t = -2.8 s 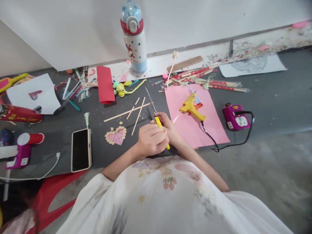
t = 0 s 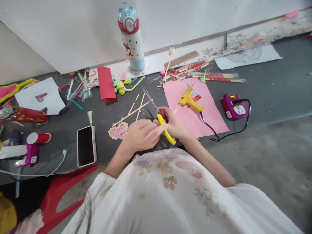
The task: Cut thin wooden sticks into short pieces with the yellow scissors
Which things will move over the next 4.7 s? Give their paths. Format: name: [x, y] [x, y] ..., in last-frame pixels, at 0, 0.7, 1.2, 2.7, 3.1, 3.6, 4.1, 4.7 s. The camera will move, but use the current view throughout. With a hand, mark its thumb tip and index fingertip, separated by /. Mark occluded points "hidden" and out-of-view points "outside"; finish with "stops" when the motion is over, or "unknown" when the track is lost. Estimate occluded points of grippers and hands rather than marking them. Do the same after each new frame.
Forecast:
left hand: [157, 130]/[163, 127] [141, 115]/[144, 114] [142, 114]/[144, 114] [143, 114]/[144, 111] [144, 114]/[145, 112] [144, 114]/[145, 112] [144, 114]/[146, 112] [144, 114]/[146, 115]
right hand: [152, 123]/[157, 110] [153, 133]/[157, 112] [153, 133]/[157, 112] [154, 132]/[156, 113] stops

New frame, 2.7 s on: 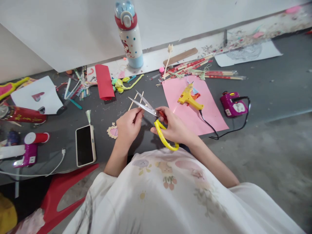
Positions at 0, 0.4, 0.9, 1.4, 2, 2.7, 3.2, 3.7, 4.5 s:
yellow-handled scissors: [156, 118] [157, 118] [158, 118] [158, 118] [158, 119] [155, 120] [152, 111] [152, 110] [156, 109]
left hand: [142, 112]/[143, 110] [143, 112]/[144, 110] [143, 112]/[144, 111] [143, 112]/[144, 111] [143, 113]/[145, 114] [141, 112]/[142, 110] [176, 129]/[169, 136] [168, 125]/[161, 133] [146, 101]/[143, 106]

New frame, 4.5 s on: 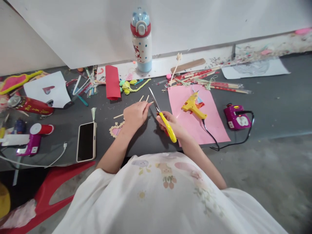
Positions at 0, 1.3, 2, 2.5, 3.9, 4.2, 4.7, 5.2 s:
yellow-handled scissors: [160, 114] [178, 107] [172, 117] [176, 117] [170, 119] [165, 121] stops
left hand: [151, 105]/[147, 110] [146, 107]/[144, 110] [151, 111]/[150, 113] [154, 111]/[155, 110] unknown
right hand: [156, 116]/[156, 116] [172, 110]/[175, 106] [168, 123]/[173, 117] [170, 122]/[179, 111] [166, 126]/[171, 113] [161, 131]/[165, 116] [160, 130]/[164, 117] [161, 131]/[163, 119]

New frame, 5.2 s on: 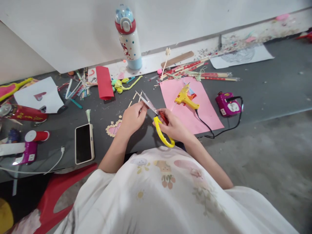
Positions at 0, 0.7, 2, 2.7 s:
yellow-handled scissors: [156, 116] [150, 108] [148, 107] [154, 117]
left hand: [145, 107]/[146, 112] [175, 127]/[174, 128] [156, 122]/[162, 121] [138, 112]/[142, 108]
right hand: [155, 124]/[156, 113] [156, 114]/[153, 115] [150, 120]/[151, 113] [152, 127]/[153, 113]

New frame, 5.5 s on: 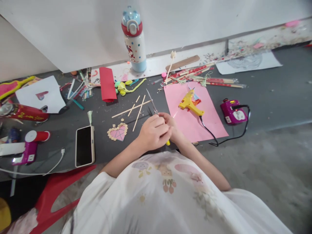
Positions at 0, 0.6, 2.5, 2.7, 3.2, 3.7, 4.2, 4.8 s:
yellow-handled scissors: [156, 114] [162, 123] [160, 116] [161, 115] [160, 116] [159, 122] [162, 125] [162, 125]
left hand: [169, 127]/[163, 135] [144, 118]/[147, 114] [180, 135]/[178, 142] [181, 137]/[178, 143] [177, 139]/[174, 145] [143, 118]/[142, 115] [145, 119]/[148, 118] [147, 119]/[149, 119]

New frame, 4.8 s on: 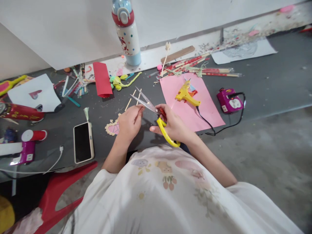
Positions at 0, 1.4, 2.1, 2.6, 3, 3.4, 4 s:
yellow-handled scissors: [158, 116] [157, 108] [157, 106] [157, 111] [157, 116] [158, 117] [159, 119]
left hand: [142, 110]/[145, 111] [176, 128]/[183, 125] [176, 127]/[176, 128] [151, 115]/[157, 112] [143, 110]/[144, 106] [141, 112]/[145, 110] [146, 111]/[144, 120]
right hand: [149, 130]/[155, 109] [154, 111]/[152, 110] unknown

